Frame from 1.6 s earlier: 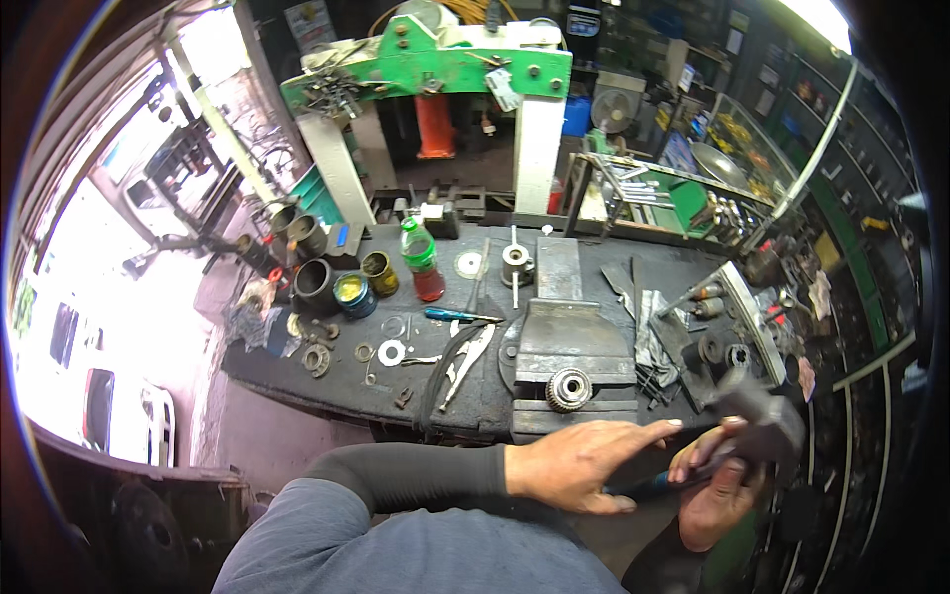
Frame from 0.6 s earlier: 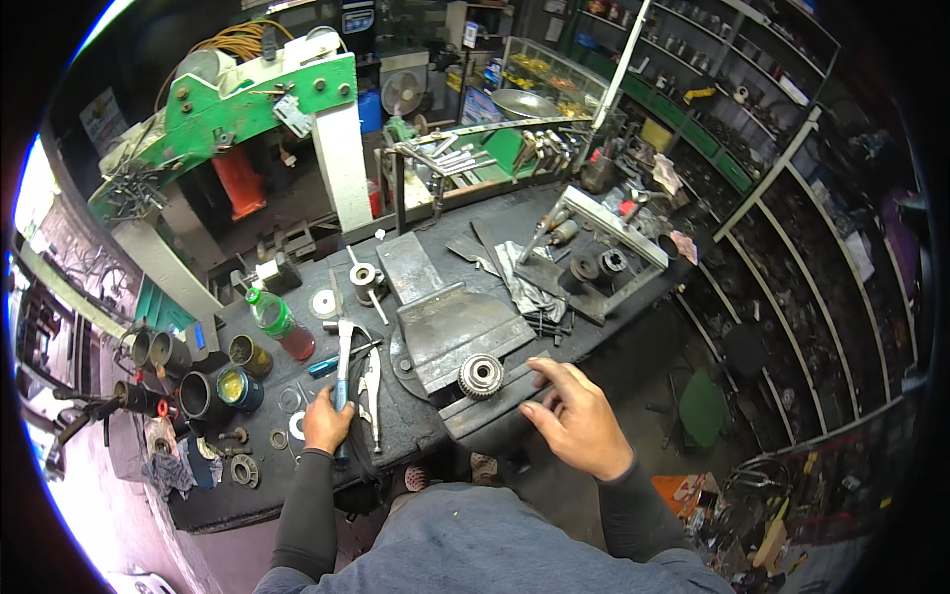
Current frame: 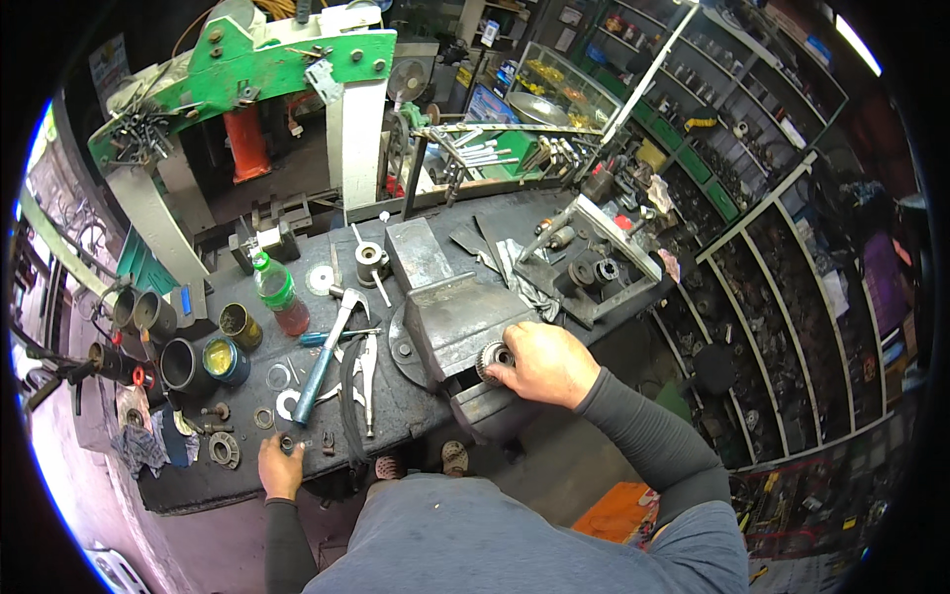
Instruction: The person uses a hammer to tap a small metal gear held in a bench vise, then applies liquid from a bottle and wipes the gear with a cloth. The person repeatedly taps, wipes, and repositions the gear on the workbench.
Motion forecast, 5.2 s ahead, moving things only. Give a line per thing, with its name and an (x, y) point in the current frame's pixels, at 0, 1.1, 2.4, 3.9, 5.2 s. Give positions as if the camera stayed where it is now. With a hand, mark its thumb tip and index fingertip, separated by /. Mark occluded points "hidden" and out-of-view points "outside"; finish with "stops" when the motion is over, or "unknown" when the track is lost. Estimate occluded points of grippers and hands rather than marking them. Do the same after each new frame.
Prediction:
thin metal snap ring: (288, 443) hidden (447, 389) (477, 439) hidden
left hand: (298, 447)/(280, 434) (498, 387)/(489, 342) (435, 397)/(412, 391) (463, 436)/(458, 428) (293, 283)/(253, 248)
right hand: (507, 374)/(501, 344) (549, 354)/(543, 345) (547, 358)/(550, 356) (474, 441)/(480, 441) (370, 391)/(390, 350)

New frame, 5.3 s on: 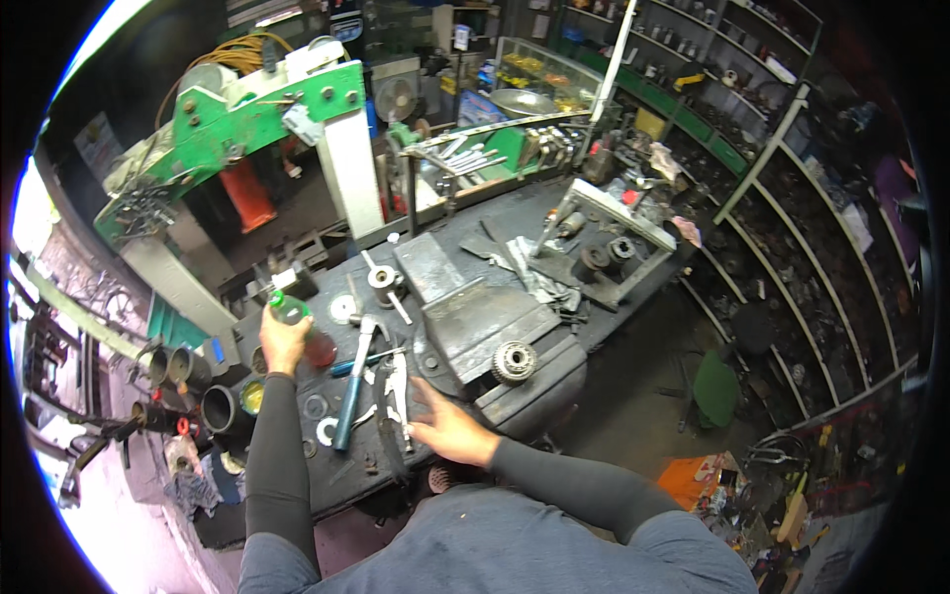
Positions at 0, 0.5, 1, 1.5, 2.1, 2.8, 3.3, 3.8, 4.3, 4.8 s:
green-capped plastic bottle: (300, 327) (420, 286) (628, 349) (645, 335) (646, 323) (649, 322) (652, 326) (653, 329) (656, 334) (629, 366)
left hand: (308, 319)/(277, 298) (447, 338)/(384, 212) (523, 386)/(510, 331) (524, 394)/(497, 329) (529, 392)/(502, 330) (528, 388)/(504, 330) (527, 389)/(504, 334) (528, 390)/(506, 330) (524, 391)/(505, 334) (517, 380)/(519, 335)
right hand: (408, 427)/(414, 375) (466, 395)/(507, 268) (633, 374)/(630, 313) (653, 349)/(622, 306) (661, 338)/(620, 298) (667, 331)/(621, 299) (660, 328)/(624, 301) (660, 331)/(626, 305) (663, 345)/(630, 308) (615, 390)/(630, 331)

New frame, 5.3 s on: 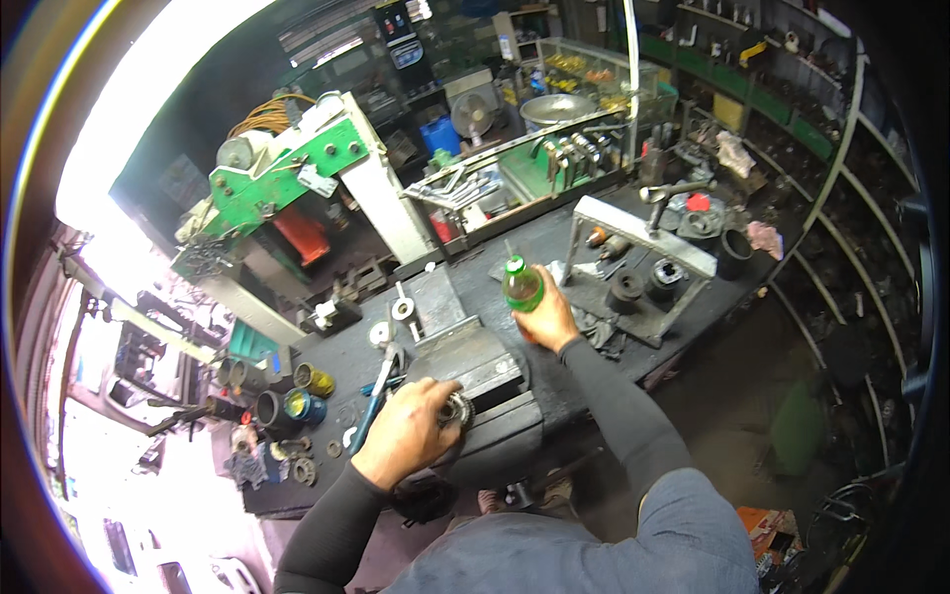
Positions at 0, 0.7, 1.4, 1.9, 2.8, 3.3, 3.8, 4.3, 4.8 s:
small metal gear: (456, 410) (449, 413) (462, 411) (445, 421) (458, 416) (466, 412) (466, 412) (439, 391) (445, 382)
left hand: (452, 428)/(460, 388) (402, 422)/(392, 381) (358, 482)/(348, 453) (342, 487)/(335, 464) (326, 563)/(314, 551) (332, 502)/(324, 482) (454, 443)/(443, 390) (438, 393)/(431, 354) (445, 387)/(443, 349)
right hand: (515, 314)/(535, 267) (516, 311)/(530, 272) (471, 412)/(466, 396) (464, 428)/(456, 418) (344, 392)/(331, 388) (287, 426)/(291, 404) (489, 458)/(496, 398) (437, 434)/(449, 366) (437, 427)/(464, 359)

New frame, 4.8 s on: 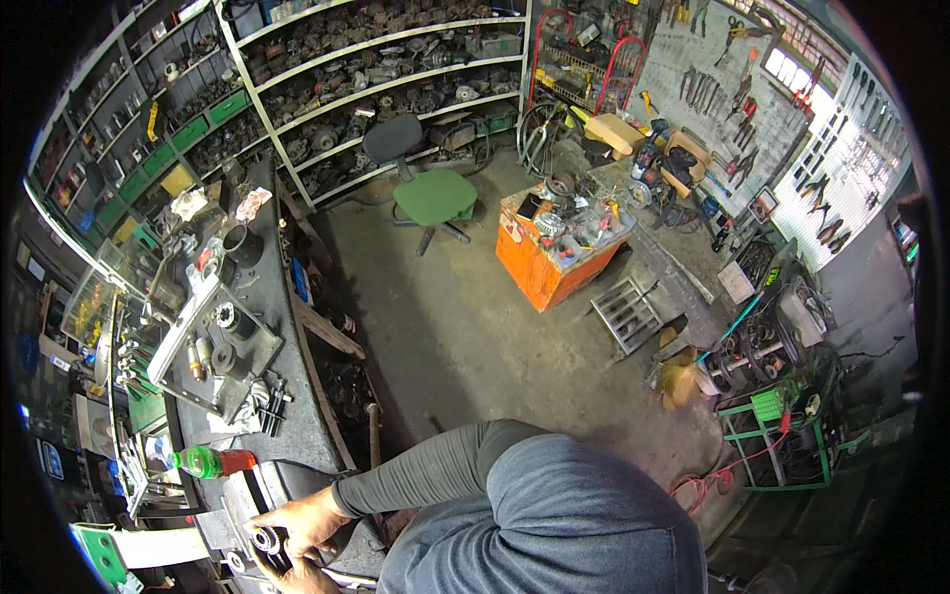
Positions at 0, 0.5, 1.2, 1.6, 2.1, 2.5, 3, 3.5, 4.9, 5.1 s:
left hand: (282, 541)/(250, 536) (279, 541)/(251, 536) (282, 538)/(254, 533) (311, 536)/(271, 537) (310, 524)/(265, 525) (308, 523)/(264, 524) (307, 523)/(248, 535) stops
right hand: (302, 554)/(249, 519) (303, 548)/(251, 518) (303, 545)/(253, 515) (315, 544)/(265, 515) (314, 524)/(259, 509) (291, 512)/(253, 518) (306, 522)/(266, 497) (312, 498)/(258, 497) (307, 491)/(254, 494) (290, 503)/(247, 510)

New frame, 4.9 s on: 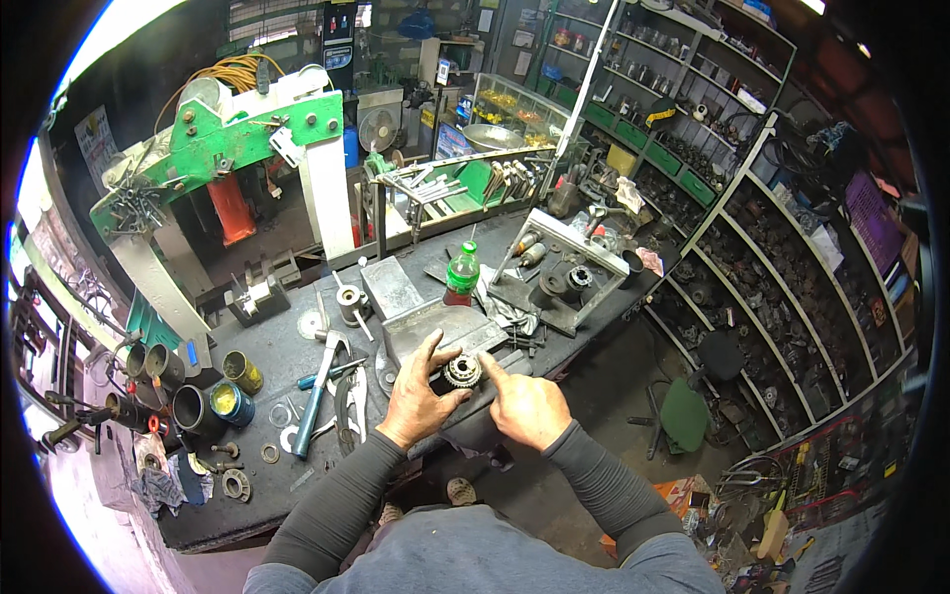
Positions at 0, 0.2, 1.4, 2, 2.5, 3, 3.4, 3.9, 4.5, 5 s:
blue plaid cloth: (159, 489) (159, 489) (159, 489) (159, 489) (159, 489) (159, 489) (159, 489) (167, 489) (272, 482) (254, 485)
left hand: (466, 395)/(436, 331) (467, 395)/(434, 330) (465, 396)/(434, 331) (465, 395)/(441, 334) (468, 392)/(447, 333) (303, 497)/(264, 474) (278, 585)/(244, 585) (175, 500)/(157, 495) (292, 508)/(272, 497) (243, 487)/(220, 475)
right hand: (500, 400)/(485, 347) (492, 387)/(472, 341) (491, 386)/(471, 346) (492, 403)/(480, 352) (490, 422)/(471, 380) (303, 453)/(282, 425) (253, 404)/(248, 394) (295, 463)/(269, 441) (271, 485)/(254, 508) (330, 448)/(345, 441)

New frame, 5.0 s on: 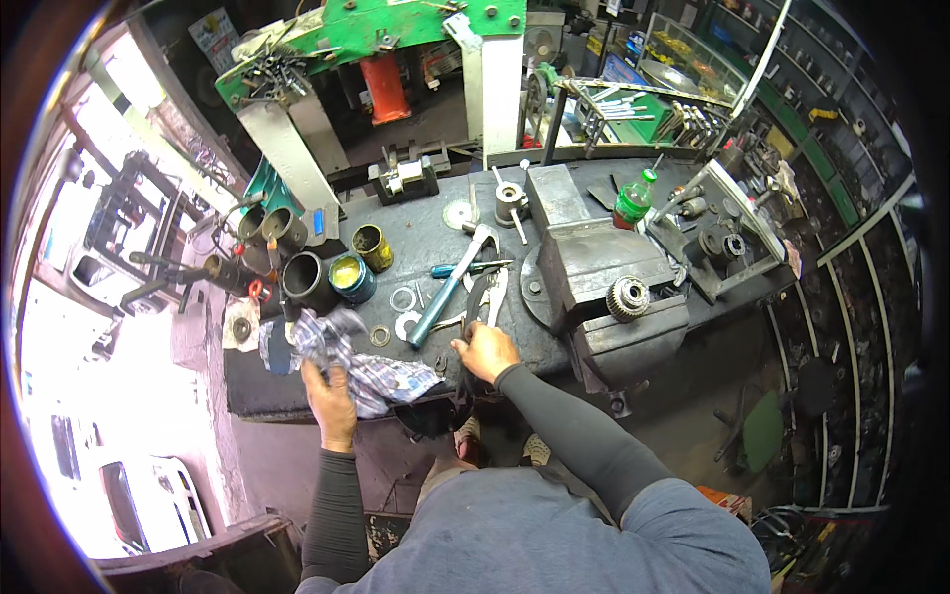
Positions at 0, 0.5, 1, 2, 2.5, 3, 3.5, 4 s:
blue plaid cloth: (356, 364) (384, 332) stops
thin metal snap ring: hidden (497, 343) (583, 338) (620, 306) (626, 311) stops
left hand: (345, 363)/(322, 347) (444, 355)/(436, 331) (571, 339)/(564, 324) (610, 302)/(604, 259) (614, 320)/(617, 267) (614, 326)/(616, 270) (616, 323)/(613, 261) (605, 314)/(607, 262)
right hand: (451, 343)/(468, 341) (502, 338)/(494, 347) (604, 330)/(597, 337) (630, 297)/(636, 306) (633, 298)/(644, 309) (638, 318)/(647, 317) stops

